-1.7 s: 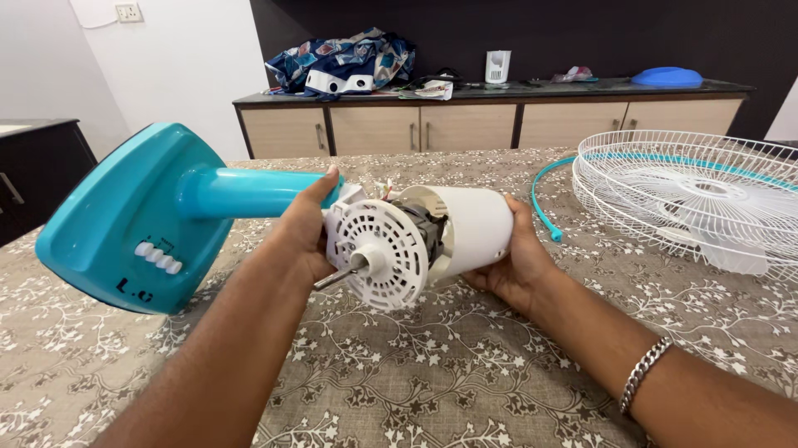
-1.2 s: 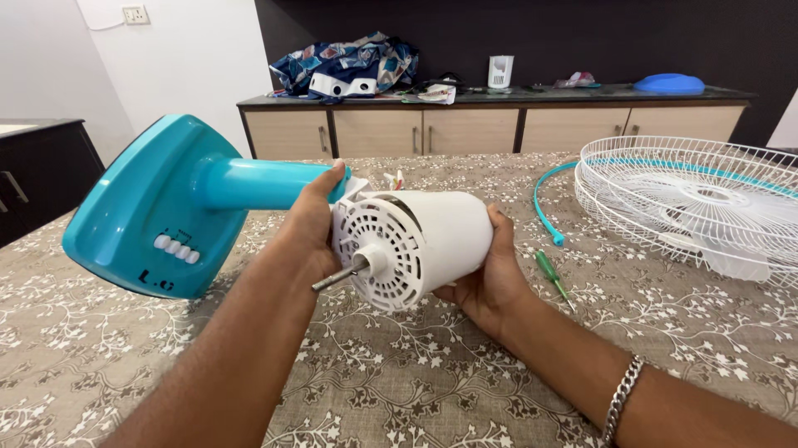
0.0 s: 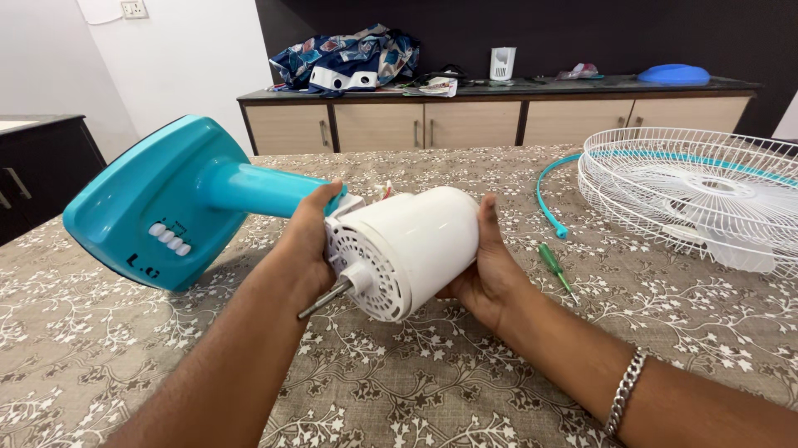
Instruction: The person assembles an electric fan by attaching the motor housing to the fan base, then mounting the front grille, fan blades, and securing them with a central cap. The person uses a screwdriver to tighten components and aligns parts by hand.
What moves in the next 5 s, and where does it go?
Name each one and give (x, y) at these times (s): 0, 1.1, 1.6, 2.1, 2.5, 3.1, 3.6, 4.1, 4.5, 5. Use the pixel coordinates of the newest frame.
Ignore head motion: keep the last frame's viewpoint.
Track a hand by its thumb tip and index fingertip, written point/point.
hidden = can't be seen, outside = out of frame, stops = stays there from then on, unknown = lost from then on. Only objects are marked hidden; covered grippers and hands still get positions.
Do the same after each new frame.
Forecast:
teal fan base with motor: (212, 194) (207, 192) (217, 194) (230, 188) (239, 190) (228, 187) (230, 182) (230, 186) (223, 188) (239, 191)
white cylindrical motor housing: (426, 243) (431, 248) (424, 219) (428, 240) (433, 239) (450, 240) (446, 237) (450, 243) (441, 252) (435, 272)
left hand: (334, 185)/(359, 206) (327, 186)/(360, 209) (321, 164)/(357, 183) (325, 172)/(363, 194) (338, 176)/(379, 199) (329, 169)/(370, 195) (330, 164)/(368, 185) (333, 172)/(367, 191) (329, 178)/(364, 197) (346, 192)/(384, 218)
right hand: (496, 196)/(434, 210) (485, 205)/(430, 218) (490, 208)/(440, 205) (491, 209)/(470, 176) (497, 203)/(465, 176) (497, 219)/(461, 188) (495, 215)/(466, 189) (496, 218)/(470, 187) (481, 227)/(456, 195) (474, 229)/(443, 213)

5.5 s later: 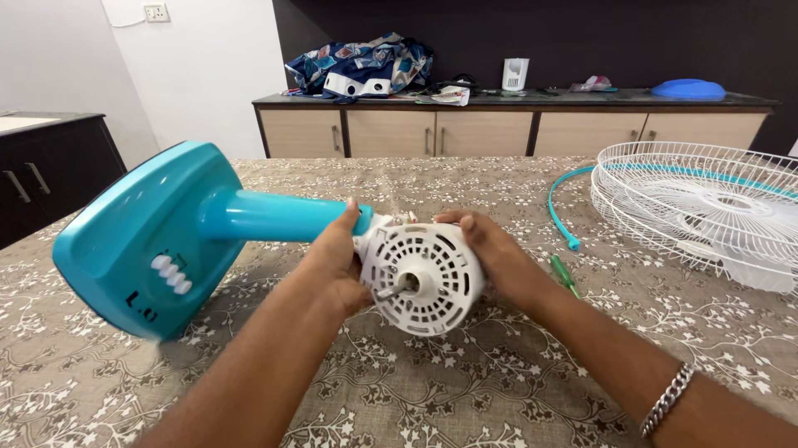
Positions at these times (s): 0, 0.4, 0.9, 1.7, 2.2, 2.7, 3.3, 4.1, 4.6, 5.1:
teal fan base with motor: (206, 224) (195, 255) (179, 260) (207, 239) (214, 236) (215, 240) (213, 242) (210, 248) (211, 247) (152, 225)
white cylindrical motor housing: (464, 259) (468, 258) (456, 269) (472, 271) (476, 273) (478, 273) (483, 278) (473, 277) (478, 278) (454, 209)
left hand: (346, 203)/(392, 228) (360, 214)/(401, 227) (352, 197)/(398, 249) (434, 246)/(419, 188) (428, 242)/(444, 184) (436, 240)/(437, 206) (453, 241)/(427, 196) (467, 256)/(442, 174) (487, 256)/(465, 187) (452, 174)/(418, 138)
right hand: (467, 215)/(438, 227) (450, 321)/(464, 189) (449, 281)/(480, 179) (486, 259)/(499, 198) (498, 257)/(517, 185) (502, 258)/(528, 189) (494, 271)/(528, 190) (510, 270)/(505, 210) (553, 235)/(522, 200) (550, 234)/(524, 206)

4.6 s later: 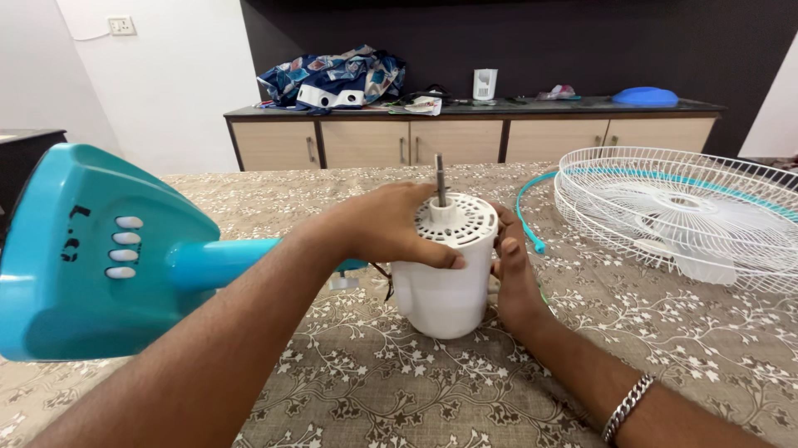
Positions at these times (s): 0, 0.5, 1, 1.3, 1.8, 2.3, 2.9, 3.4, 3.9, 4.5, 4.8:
teal fan base with motor: (171, 266) (104, 247) (182, 267) (187, 261) (187, 259) (182, 260) (185, 260) (192, 254) (167, 256) (166, 272) (167, 273)
white cylindrical motor housing: (445, 286) (419, 219) (456, 286) stops
left hand: (451, 264)/(431, 196) (414, 185)/(382, 150) (467, 267)/(446, 202) (480, 257)/(451, 193) (467, 259)/(444, 192) (398, 200)/(399, 219) (405, 206)/(405, 219) (416, 230)/(409, 239) (412, 241)/(413, 224) (405, 242)/(410, 217) (408, 236)/(403, 206)
right hand: (513, 241)/(486, 208) (511, 240)/(489, 214) (514, 247)/(495, 209) (466, 284)/(493, 214) (457, 286)/(498, 213) (460, 277)/(493, 219) (459, 279)/(495, 215) (458, 281)/(496, 217) (456, 286)/(492, 218) stops

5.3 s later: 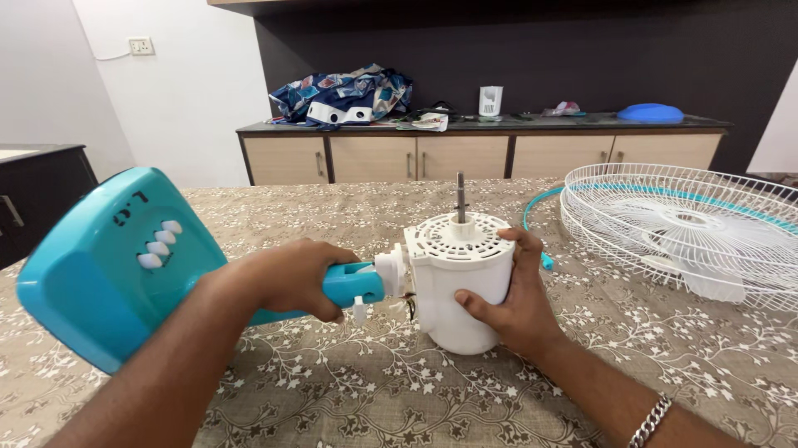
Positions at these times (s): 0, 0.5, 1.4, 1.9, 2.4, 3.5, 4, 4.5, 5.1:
teal fan base with motor: (182, 285) (174, 277) (170, 271) (177, 300) (167, 306) (178, 304) (181, 302) stops
white cylindrical motor housing: (460, 299) (452, 290) (437, 296) (439, 299) (442, 303) (454, 299) stops
white wire fan grille: (690, 219) (690, 219) (690, 219) (690, 219) (690, 219) (686, 219) (686, 222) (558, 76) (470, 195)
left hand: (338, 328)/(359, 278) (341, 313)/(360, 253) (314, 327)/(344, 283) (443, 304)/(413, 205) (443, 315)/(414, 209) (462, 311)/(440, 214) (433, 289)/(423, 216) (435, 290)/(427, 213) (417, 273)/(415, 210)
right hand: (461, 296)/(502, 232) (458, 283)/(496, 228) (437, 303)/(479, 212) (437, 331)/(471, 234) (437, 337)/(477, 229) (674, 229)/(695, 222) (698, 252)/(705, 240) (698, 253)/(692, 233) (707, 381)/(686, 361)

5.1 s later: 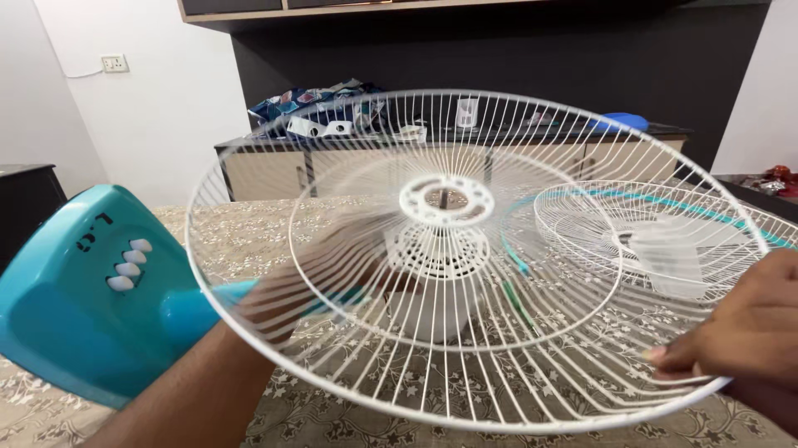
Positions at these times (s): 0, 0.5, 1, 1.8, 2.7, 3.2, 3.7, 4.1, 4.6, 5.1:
teal fan base with motor: (168, 311) (172, 300) (176, 296) (122, 254) (105, 235) (157, 294) (125, 306) (132, 321) (137, 319) (139, 313)
white cylindrical motor housing: (435, 301) (433, 306) (432, 308) (432, 308) (432, 308) (440, 321) (428, 284) (424, 305) (422, 296) (417, 296)
white wire fan grille: (446, 203) (427, 223) (445, 243) (445, 254) (438, 248) (452, 281) (429, 249) (425, 263) (423, 256) (420, 253)
left hand: (399, 279)/(396, 219) (385, 263)/(385, 214) (392, 255)/(394, 213) (276, 175)/(286, 169) (429, 232)/(422, 184) (465, 270)/(460, 263) (431, 241)/(430, 234) (432, 256)/(429, 249) (436, 272)/(425, 245) (436, 276)/(421, 240)
right hand: (664, 367)/(645, 349) (644, 367)/(624, 359) (540, 216)/(534, 159) (432, 218)/(431, 214) (446, 204)/(432, 198) (520, 204)/(532, 142) (548, 159)/(540, 155) (517, 156)/(513, 148) (520, 137)/(516, 157) (627, 265)/(629, 253)

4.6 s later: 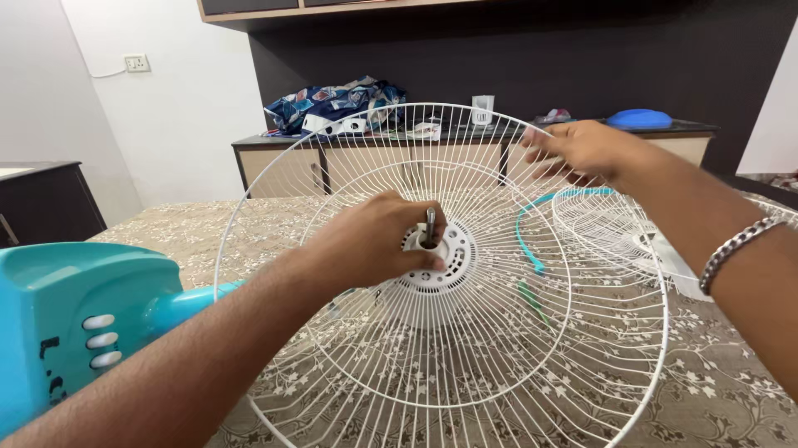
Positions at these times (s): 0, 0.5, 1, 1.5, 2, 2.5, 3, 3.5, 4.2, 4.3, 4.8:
teal fan base with motor: (147, 315) (149, 309) (147, 307) (150, 303) (148, 309) (148, 310) (148, 307) (143, 306) (129, 286) (129, 287) (137, 289)
white plastic locking nut: hidden hidden hidden (632, 148) (585, 129) (429, 202) (421, 234) stops
left hand: (444, 271)/(433, 244) (444, 276)/(430, 239) (446, 284)/(432, 237) (446, 275)/(426, 237) (446, 280)/(426, 208) (439, 279)/(411, 196) (442, 277)/(426, 219) (429, 267)/(422, 216) (399, 262)/(425, 198) (399, 257)/(423, 191) (420, 269)/(426, 215)
right hand: (533, 134)/(528, 154) (645, 266)/(647, 253) (643, 260)/(659, 262) (616, 137)/(605, 157) (578, 124)/(596, 133) (423, 191)/(432, 183) (419, 203)/(419, 198) (421, 208)/(422, 200) stops

